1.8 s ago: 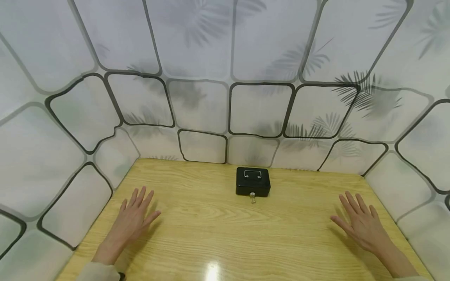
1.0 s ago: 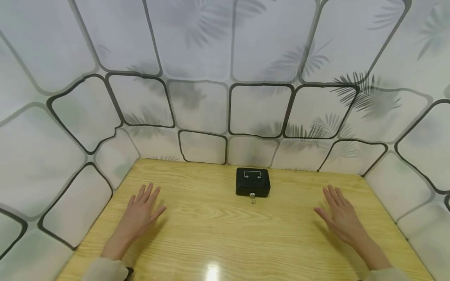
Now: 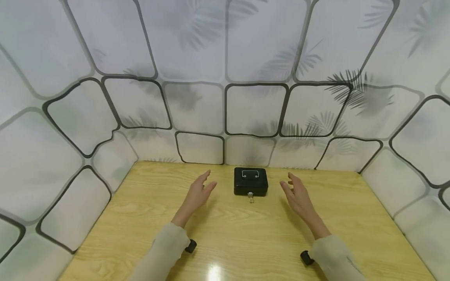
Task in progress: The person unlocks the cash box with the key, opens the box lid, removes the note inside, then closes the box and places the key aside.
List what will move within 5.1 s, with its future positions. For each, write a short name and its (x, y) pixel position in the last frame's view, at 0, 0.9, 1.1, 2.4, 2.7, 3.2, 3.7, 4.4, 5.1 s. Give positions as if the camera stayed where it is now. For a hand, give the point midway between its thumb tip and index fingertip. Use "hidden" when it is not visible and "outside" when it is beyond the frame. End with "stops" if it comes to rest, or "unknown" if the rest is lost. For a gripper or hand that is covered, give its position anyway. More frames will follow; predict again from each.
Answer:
black cash box: (250, 181) (250, 181) (250, 181) (249, 186) (249, 189) (248, 193) (247, 199) (246, 205) (245, 207)
small silver key: (251, 198) (251, 198) (251, 198) (249, 203) (249, 205) (248, 211) (247, 218) (246, 226) (245, 229)
left hand: (213, 176) (233, 176) (233, 176) (236, 180) (235, 181) (234, 187) (232, 192) (230, 199) (230, 201)
right hand: (285, 177) (268, 176) (266, 177) (265, 182) (264, 184) (263, 190) (263, 196) (261, 203) (261, 205)

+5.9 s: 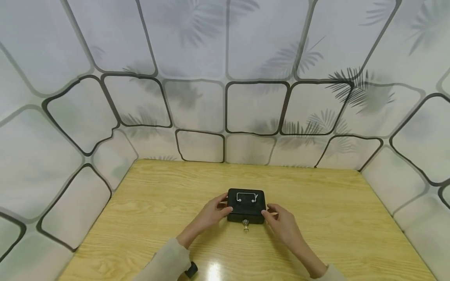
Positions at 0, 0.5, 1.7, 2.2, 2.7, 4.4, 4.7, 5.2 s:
right hand: (264, 208) (256, 221) (242, 230) stops

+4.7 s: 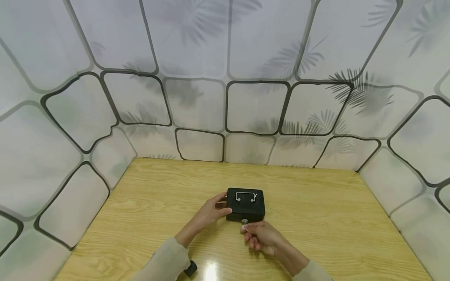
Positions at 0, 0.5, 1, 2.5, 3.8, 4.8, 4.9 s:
left hand: (230, 200) (230, 200) (230, 200) (230, 202) (229, 198) (231, 188) (231, 187)
right hand: (242, 229) (242, 229) (245, 229) (262, 210) (262, 205) (262, 192) (263, 192)

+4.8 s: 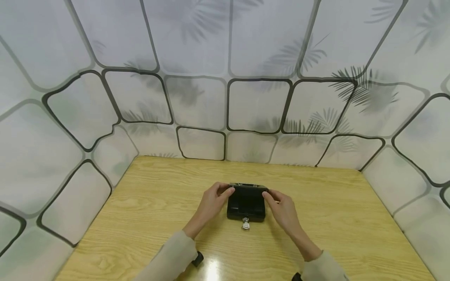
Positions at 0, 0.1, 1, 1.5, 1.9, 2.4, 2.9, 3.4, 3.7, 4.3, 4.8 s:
left hand: (232, 186) (232, 186) (230, 179) (230, 178) (230, 176) (231, 173) (231, 173) (230, 177) stops
right hand: (264, 191) (264, 191) (265, 178) (265, 174) (265, 173) (265, 172) (265, 173) (266, 173) (265, 179) (264, 190) (261, 199)

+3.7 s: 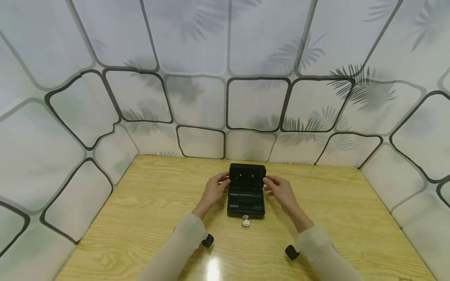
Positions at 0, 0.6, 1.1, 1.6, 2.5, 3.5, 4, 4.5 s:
black coin tray: (246, 201) (246, 201) (246, 201) (246, 201) (247, 201) (247, 200) (247, 199) (256, 197)
right hand: (264, 177) (263, 188) (260, 197) (259, 200) (256, 202) (255, 200) (256, 199) (265, 198)

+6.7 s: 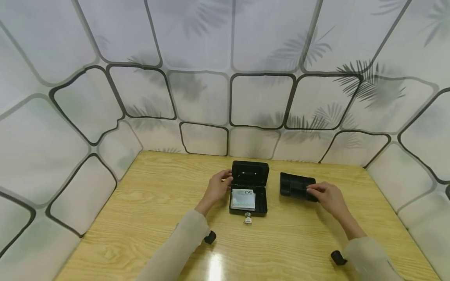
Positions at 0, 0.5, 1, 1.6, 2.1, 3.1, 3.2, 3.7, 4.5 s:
black coin tray: (298, 187) (294, 181) (292, 181) stops
right hand: (306, 189) (302, 183) (300, 183) (298, 180) (300, 177) (294, 175) (292, 176) (277, 184) (255, 195)

